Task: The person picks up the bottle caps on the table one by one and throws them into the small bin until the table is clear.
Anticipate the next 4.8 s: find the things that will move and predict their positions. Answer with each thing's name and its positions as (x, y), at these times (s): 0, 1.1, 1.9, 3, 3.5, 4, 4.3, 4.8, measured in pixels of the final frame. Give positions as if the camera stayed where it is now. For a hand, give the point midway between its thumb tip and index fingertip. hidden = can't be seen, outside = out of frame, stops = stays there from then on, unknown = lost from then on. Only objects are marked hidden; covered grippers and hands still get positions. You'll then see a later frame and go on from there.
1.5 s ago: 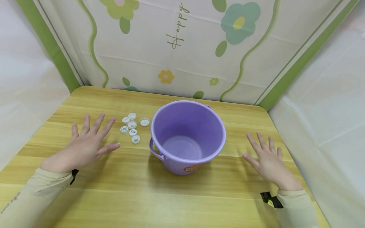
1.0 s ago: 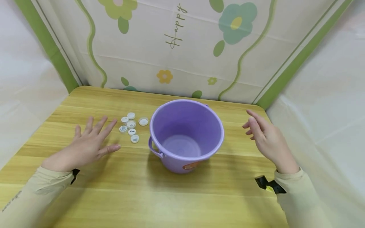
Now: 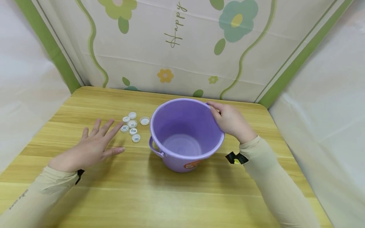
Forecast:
right hand: (209, 104) (207, 106) (212, 149) (210, 147) (209, 149) (218, 151) stops

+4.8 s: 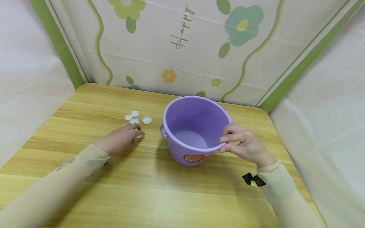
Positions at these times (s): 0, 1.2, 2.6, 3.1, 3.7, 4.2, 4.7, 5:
white bottle cap with gray print: (139, 136) (138, 135) (185, 118) hidden hidden hidden hidden hidden
left hand: (137, 141) (136, 140) (189, 116) (161, 109) (137, 123) (136, 132) (136, 133) (135, 134)

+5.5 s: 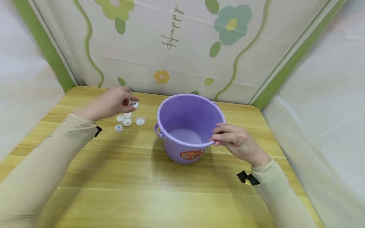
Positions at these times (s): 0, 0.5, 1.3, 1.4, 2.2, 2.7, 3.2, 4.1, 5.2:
purple plastic bucket: (190, 128) (190, 128) (189, 127) (189, 128) (189, 128) (188, 128) (191, 133) (189, 138) (189, 138)
white bottle cap with black lettering: (133, 104) (166, 92) (194, 108) (194, 105) (191, 104) (181, 144) stops
left hand: (136, 106) (167, 94) (198, 112) (198, 110) (195, 108) (185, 101) (153, 97) (141, 124) (144, 120)
right hand: (214, 143) (213, 143) (211, 142) (211, 142) (212, 145) (212, 145) (216, 153) (213, 161) (213, 160)

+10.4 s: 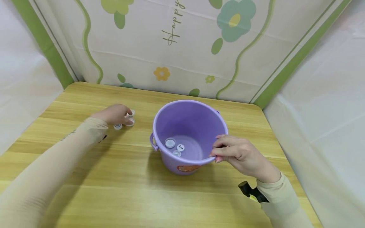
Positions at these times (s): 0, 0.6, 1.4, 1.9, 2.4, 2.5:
clear plastic bottle cap: (129, 122) (130, 125) (133, 107) (154, 92) (182, 97) (187, 97)
left hand: (131, 119) (131, 125) (136, 107) (157, 92) (185, 99) (190, 100)

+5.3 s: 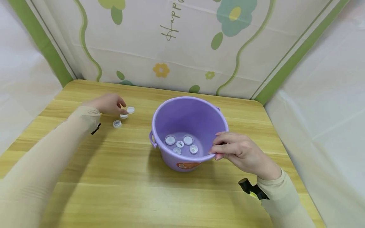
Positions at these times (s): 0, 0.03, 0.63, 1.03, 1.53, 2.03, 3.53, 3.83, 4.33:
small white bottle cap: (124, 116) (124, 116) (124, 114) (127, 114) (128, 114) (127, 115) (185, 96) (197, 104) (201, 116)
left hand: (125, 110) (125, 111) (124, 116) (125, 116) (126, 116) (126, 117) (184, 101) (196, 108) (202, 119)

